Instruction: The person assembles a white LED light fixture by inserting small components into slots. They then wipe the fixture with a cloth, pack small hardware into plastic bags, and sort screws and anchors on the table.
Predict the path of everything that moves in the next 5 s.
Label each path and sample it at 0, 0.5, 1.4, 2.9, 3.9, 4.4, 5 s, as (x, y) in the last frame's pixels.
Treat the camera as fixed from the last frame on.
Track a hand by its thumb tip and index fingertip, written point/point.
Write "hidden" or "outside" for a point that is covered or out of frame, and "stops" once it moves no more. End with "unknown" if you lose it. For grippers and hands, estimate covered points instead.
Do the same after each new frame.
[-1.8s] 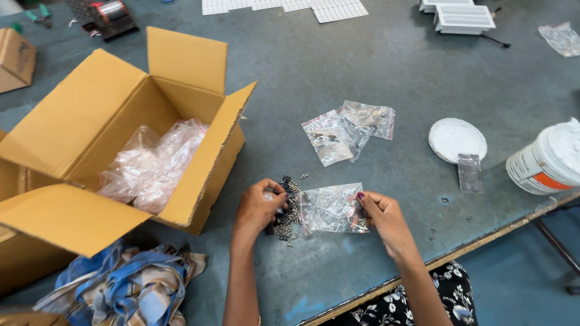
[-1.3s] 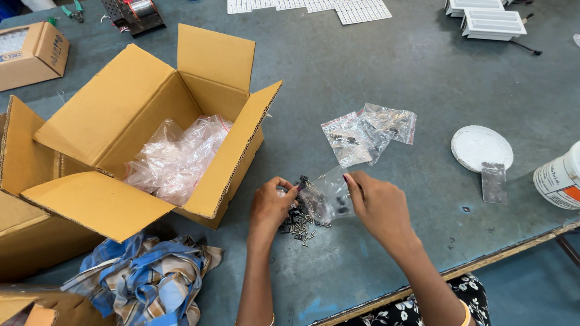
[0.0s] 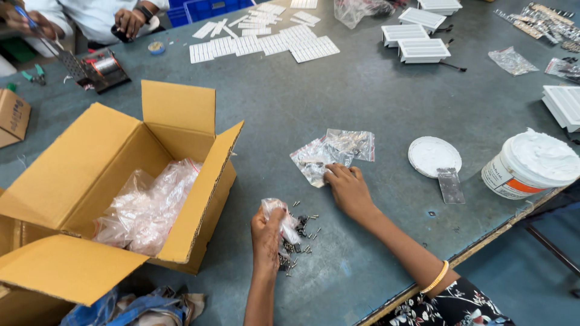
clear zip bag: (282, 220) (335, 251) (351, 269) (311, 244) (274, 216) (293, 231) (285, 218)
clear zip bag: (313, 163) (400, 214) (362, 228) (347, 229) (314, 216) (332, 211) (329, 226)
left hand: (281, 207)/(286, 206) (344, 236)/(342, 214) (375, 248)/(372, 247) (331, 224)/(321, 227) (284, 203)/(274, 204) (305, 221)/(290, 207) (293, 225)/(274, 204)
right hand: (333, 185)/(325, 174) (422, 203)/(412, 200) (380, 242)/(381, 238) (370, 229)/(348, 232) (331, 206)/(328, 205) (356, 202)/(345, 207) (353, 215)/(345, 219)

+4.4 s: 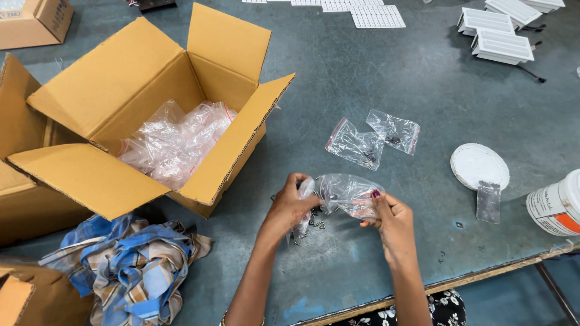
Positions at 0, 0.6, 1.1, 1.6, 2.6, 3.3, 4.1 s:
clear zip bag: (304, 204) (298, 189) (296, 195) hidden hidden hidden hidden
clear zip bag: (349, 196) (342, 209) (349, 211) (339, 229) hidden hidden hidden
clear zip bag: (354, 144) (354, 144) (354, 144) (354, 144) (397, 212) (385, 241) (387, 236)
left hand: (318, 198)/(306, 180) (304, 198)/(291, 172) (313, 183)/(306, 172) (358, 225)/(366, 201) (348, 202)/(350, 190) (377, 248)/(375, 243) (387, 262)/(383, 260)
right hand: (377, 193)/(362, 195) (370, 205)/(359, 207) (389, 206)/(374, 207) (360, 219)/(357, 209) (417, 216)/(398, 213) (417, 239)/(413, 230) (397, 256)/(385, 262)

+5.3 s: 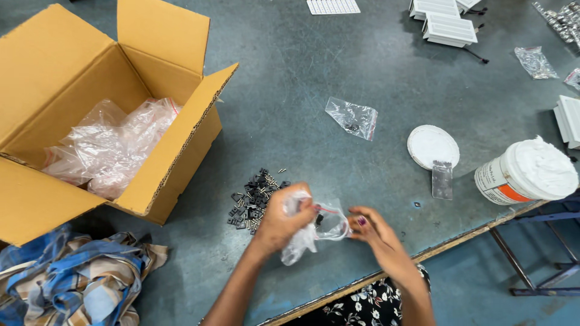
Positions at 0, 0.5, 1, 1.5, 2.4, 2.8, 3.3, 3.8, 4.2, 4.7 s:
clear zip bag: (328, 222) (326, 206) (302, 196) (312, 187) (297, 213) hidden hidden hidden hidden hidden
clear zip bag: (353, 118) (353, 118) (353, 118) (353, 118) (346, 113) (372, 174) (355, 219) (348, 248) (356, 249) (346, 234)
left hand: (317, 211)/(306, 212) (276, 176)/(269, 182) (236, 172)/(225, 165) (240, 172)/(230, 166) (290, 189)/(291, 173) (334, 216)/(336, 213) (343, 229)/(343, 227) (351, 245)/(350, 238) (340, 246)/(341, 240) (331, 227)/(323, 223)
right hand: (362, 223)/(348, 217) (354, 210)/(339, 199) (331, 203)/(329, 177) (349, 186)/(343, 166) (350, 133)/(356, 124) (382, 193)/(372, 188) (380, 225)/(389, 212) (358, 257)/(352, 264) (383, 255)/(376, 263) (359, 254)/(364, 257)

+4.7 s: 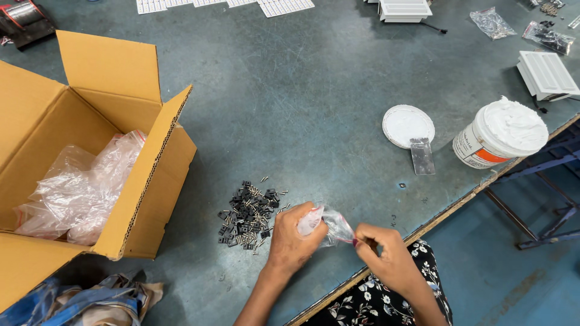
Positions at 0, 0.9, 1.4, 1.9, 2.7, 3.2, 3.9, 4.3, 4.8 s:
clear zip bag: (337, 228) (337, 223) (295, 192) (285, 206) (269, 193) (281, 199) (327, 203) (337, 201) (330, 203)
left hand: (324, 224)/(315, 221) (324, 226)/(329, 216) (267, 201)/(269, 200) (261, 214)/(261, 213) (244, 206)/(238, 204) (279, 171)/(286, 175) (312, 178)/(324, 162) (338, 195)/(342, 167) (331, 202)/(339, 185)
right hand: (356, 244)/(361, 247) (364, 214)/(343, 213) (347, 190)/(334, 186) (316, 189)/(311, 188) (299, 183)/(299, 179) (308, 227)/(309, 226) (331, 199)/(328, 178) (343, 189)/(342, 192) (357, 194)/(356, 177)

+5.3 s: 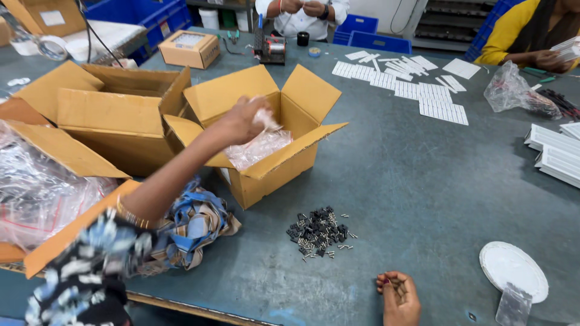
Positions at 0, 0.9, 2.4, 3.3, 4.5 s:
clear zip bag: (264, 118) (269, 141) hidden (259, 132) (259, 132)
pile of screws and black clips: (318, 233) (318, 233) (318, 233) (332, 236) (318, 224)
left hand: (263, 130)/(270, 114) (261, 158)/(268, 140) (293, 162)/(303, 154) (336, 262)/(336, 204) (331, 216)/(332, 182)
right hand: (387, 279)/(388, 271) (379, 283)/(377, 276) (374, 284)/(371, 279) (378, 289)/(376, 284) (322, 225)/(339, 203)

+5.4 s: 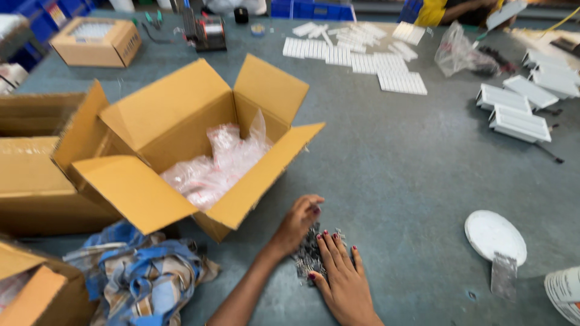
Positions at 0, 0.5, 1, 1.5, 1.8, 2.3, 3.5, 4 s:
pile of screws and black clips: (314, 254) (323, 256) (300, 252) (305, 256) stops
left hand: (318, 210)/(321, 202) (290, 179)/(313, 190) (297, 183)/(315, 191) (299, 183)/(315, 190) (300, 185)/(315, 191) (292, 180)/(310, 187) (277, 180)/(295, 177) (276, 178)/(293, 177)
right hand: (312, 272)/(324, 238) (295, 271)/(297, 235) (307, 257)/(300, 227) (334, 281)/(341, 243) (328, 282)/(324, 266) (310, 243)/(301, 240) (269, 262)/(271, 252) (313, 220)/(310, 215)

